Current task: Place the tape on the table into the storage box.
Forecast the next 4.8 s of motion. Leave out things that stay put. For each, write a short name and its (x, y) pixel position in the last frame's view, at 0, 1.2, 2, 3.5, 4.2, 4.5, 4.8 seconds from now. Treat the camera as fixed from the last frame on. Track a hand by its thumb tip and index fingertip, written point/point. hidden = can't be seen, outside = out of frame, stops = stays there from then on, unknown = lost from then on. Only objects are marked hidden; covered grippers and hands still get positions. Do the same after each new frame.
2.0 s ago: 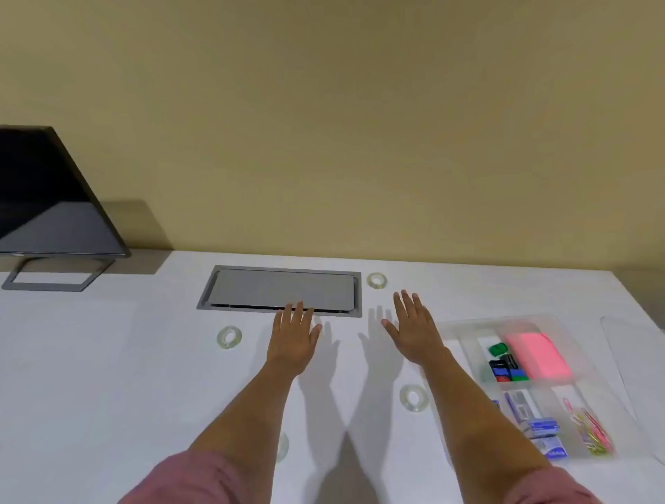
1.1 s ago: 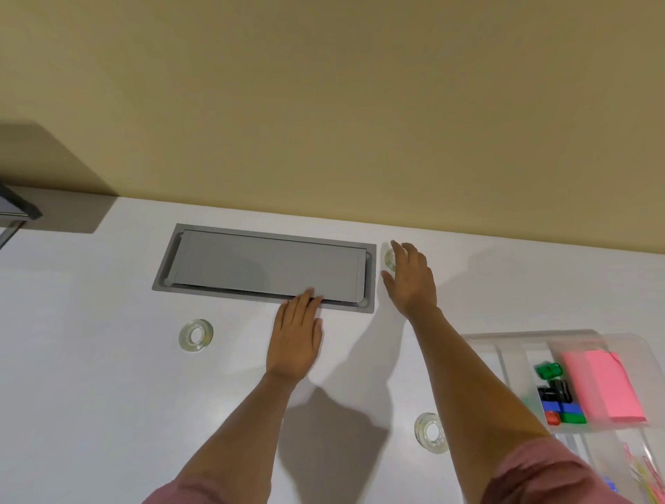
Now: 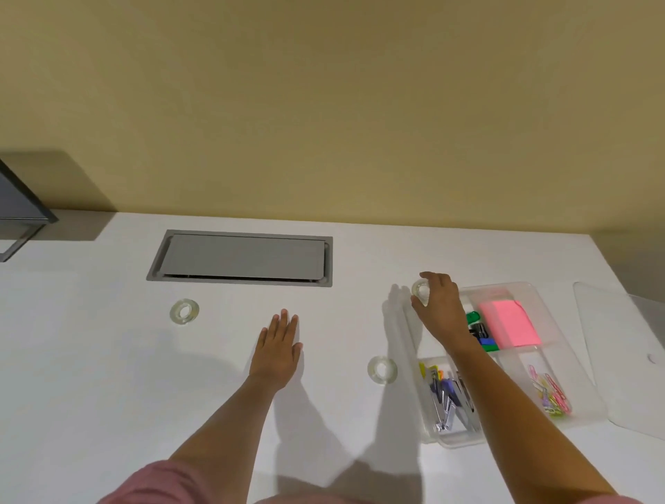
clear tape roll: (421, 290) hidden (425, 321) stops
clear tape roll: (382, 369) (382, 369) (382, 369) (437, 334) (425, 326) (425, 323) (432, 338)
left hand: (297, 339)/(292, 312) (300, 347)/(293, 319) (300, 366)/(295, 335) (299, 400)/(294, 364) (298, 396)/(294, 362) (296, 395)/(293, 362) (269, 391)/(265, 359)
right hand: (416, 298)/(422, 275) (435, 331)/(426, 324) (377, 337)/(371, 321) (442, 346)/(437, 318) (437, 336)/(427, 318) (429, 329)/(427, 312) (368, 337)/(366, 321)

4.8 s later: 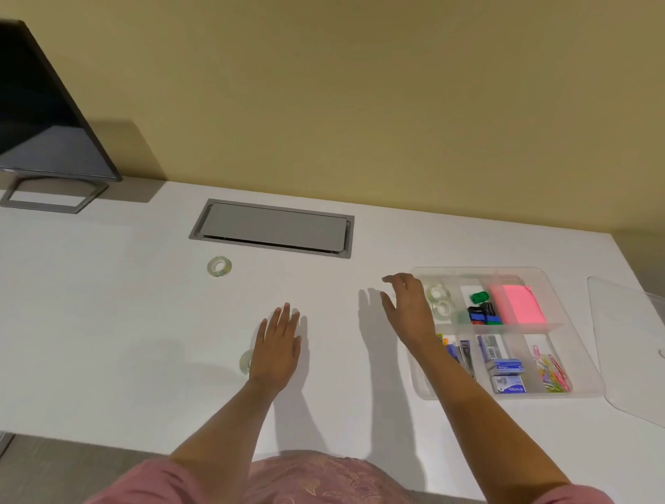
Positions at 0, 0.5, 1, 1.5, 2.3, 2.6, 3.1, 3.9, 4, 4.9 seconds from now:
clear tape roll: (247, 362) (247, 362) (259, 356) (367, 276) (443, 287) stops
clear tape roll: (219, 266) (219, 266) (219, 266) (219, 266) (219, 266) (219, 266) (219, 266) (219, 266) (227, 261) (255, 246)
left hand: (295, 331)/(294, 305) (242, 339)/(241, 315) (227, 346)/(228, 323) (273, 329)/(273, 308) (320, 314)/(316, 293) (319, 314)/(316, 293) (293, 315)/(293, 293) (218, 284)/(213, 272) (212, 279)/(209, 265) (214, 279)/(207, 260)
right hand: (387, 294)/(387, 281) (277, 357)/(280, 318) (261, 365)/(251, 339) (368, 289)/(374, 261) (440, 296)/(448, 276) (451, 286)/(456, 277) (386, 270)/(385, 261) (237, 262)/(238, 242) (229, 268)/(227, 241) (254, 251)/(250, 231)

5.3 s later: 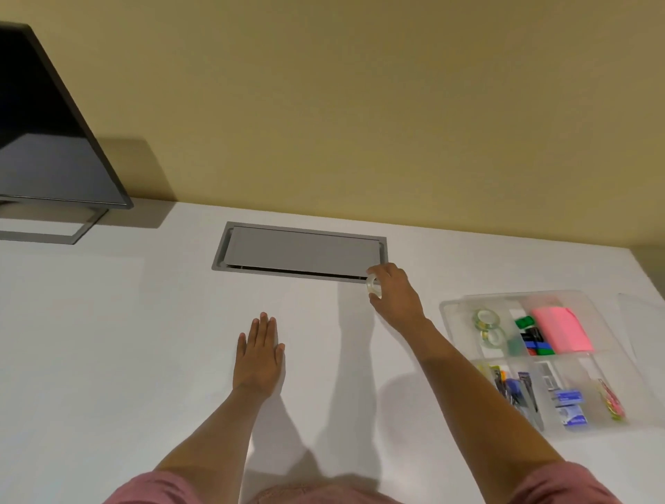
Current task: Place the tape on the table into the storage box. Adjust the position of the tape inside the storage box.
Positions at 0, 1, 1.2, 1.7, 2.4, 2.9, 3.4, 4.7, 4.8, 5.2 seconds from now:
clear tape roll: (374, 284) (484, 320) (490, 322) hidden hidden hidden hidden hidden hidden hidden
left hand: (279, 341)/(269, 314) (422, 338)/(409, 320) (459, 320)/(454, 307) (489, 324)/(504, 305) (496, 344)/(498, 315) (497, 339)/(485, 310) (479, 339)/(469, 322) (473, 334)/(465, 328) stops
right hand: (379, 295)/(374, 271) (500, 335)/(489, 315) (509, 324)/(500, 312) (537, 316)/(526, 309) (536, 319)/(524, 312) (537, 318)/(525, 310) (532, 321)/(520, 314) (515, 339)/(505, 334) (512, 346)/(502, 333) (507, 342)/(488, 334)

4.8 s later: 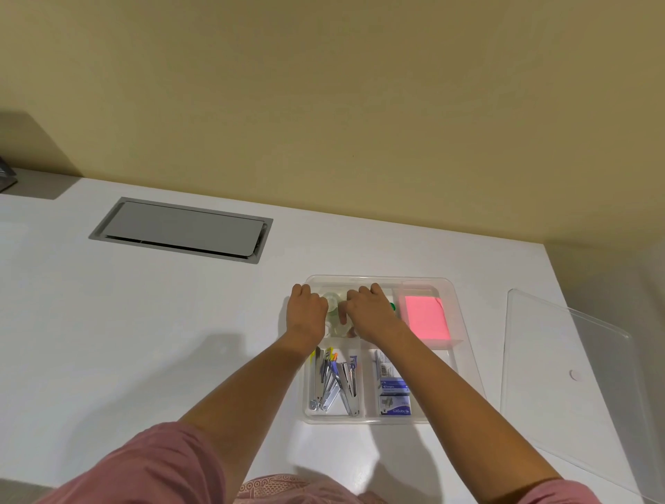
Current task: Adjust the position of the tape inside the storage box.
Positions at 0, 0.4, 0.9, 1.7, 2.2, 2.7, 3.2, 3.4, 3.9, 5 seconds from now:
left hand: (318, 315)/(316, 307) (317, 315)/(315, 311) (317, 314)/(314, 310) (324, 300)/(319, 303) (323, 303)/(319, 302) (331, 304)/(327, 287) (333, 305)/(326, 292) (330, 304)/(326, 294) (323, 303)/(324, 295) (315, 305)/(325, 306)
right hand: (349, 327)/(344, 315) (346, 324)/(332, 316) (346, 320)/(331, 312) (351, 302)/(345, 301) (349, 290)/(347, 292) (349, 298)/(347, 295) (342, 299)/(340, 286) (337, 305)/(339, 292) (344, 302)/(337, 290) (341, 311)/(335, 313)

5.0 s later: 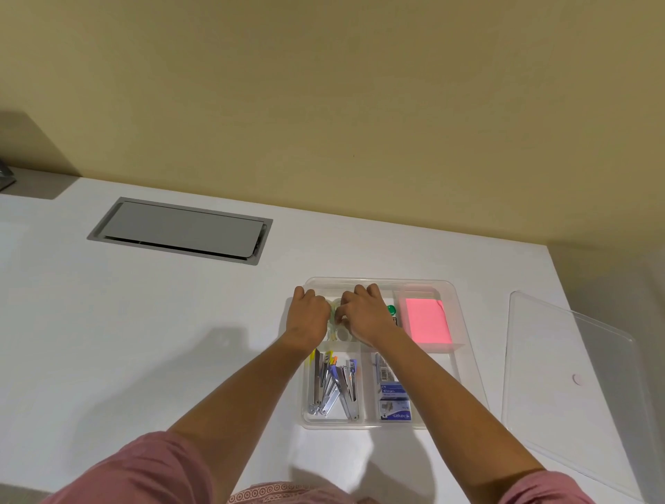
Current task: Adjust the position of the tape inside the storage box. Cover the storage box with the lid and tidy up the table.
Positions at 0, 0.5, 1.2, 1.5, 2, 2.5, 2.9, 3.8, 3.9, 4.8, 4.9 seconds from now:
clear plastic box lid: (578, 379) (578, 379) (578, 379) (578, 379) (578, 379) (578, 379) (578, 379) (593, 343) (584, 337) (492, 245) (471, 245)
left hand: (314, 308)/(325, 308) (318, 307)/(324, 304) (317, 308)/(327, 302) (318, 307)/(330, 298) (322, 323)/(334, 314) (426, 313)/(429, 302) (525, 351)/(510, 328) (528, 311)/(526, 304) (514, 306)/(512, 295) (414, 241)/(402, 226) (397, 243)/(387, 228)
right hand: (341, 314)/(335, 316) (355, 305)/(341, 294) (355, 305)/(346, 289) (359, 307)/(351, 290) (371, 332)/(365, 312) (476, 323)/(472, 306) (625, 369)/(634, 350) (663, 357)/(657, 339) outside/(653, 332) (557, 286)/(554, 269) (565, 282)/(553, 276)

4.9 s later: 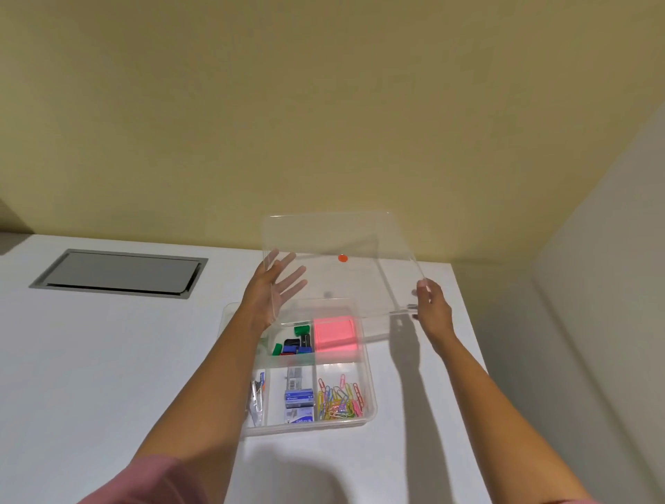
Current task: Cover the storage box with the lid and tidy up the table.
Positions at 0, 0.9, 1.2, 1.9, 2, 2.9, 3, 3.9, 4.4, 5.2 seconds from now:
clear plastic box lid: (343, 259) (296, 354) (293, 364) (291, 356) stops
left hand: (281, 262)/(280, 252) (222, 302)/(227, 304) (220, 311)/(226, 320) (220, 306)/(229, 317) (220, 304)/(229, 316) (224, 304)/(227, 319) (224, 304)/(228, 319) (204, 364)/(213, 365) (194, 416)/(202, 421) (201, 414)/(207, 417)
right hand: (422, 284)/(422, 281) (368, 300)/(370, 292) (364, 313)/(367, 309) (355, 297)/(351, 315) (354, 297)/(352, 315) (356, 297)/(354, 315) (354, 296)/(351, 313) (365, 356)/(366, 358) (368, 390)/(367, 391) (367, 403)/(370, 399)

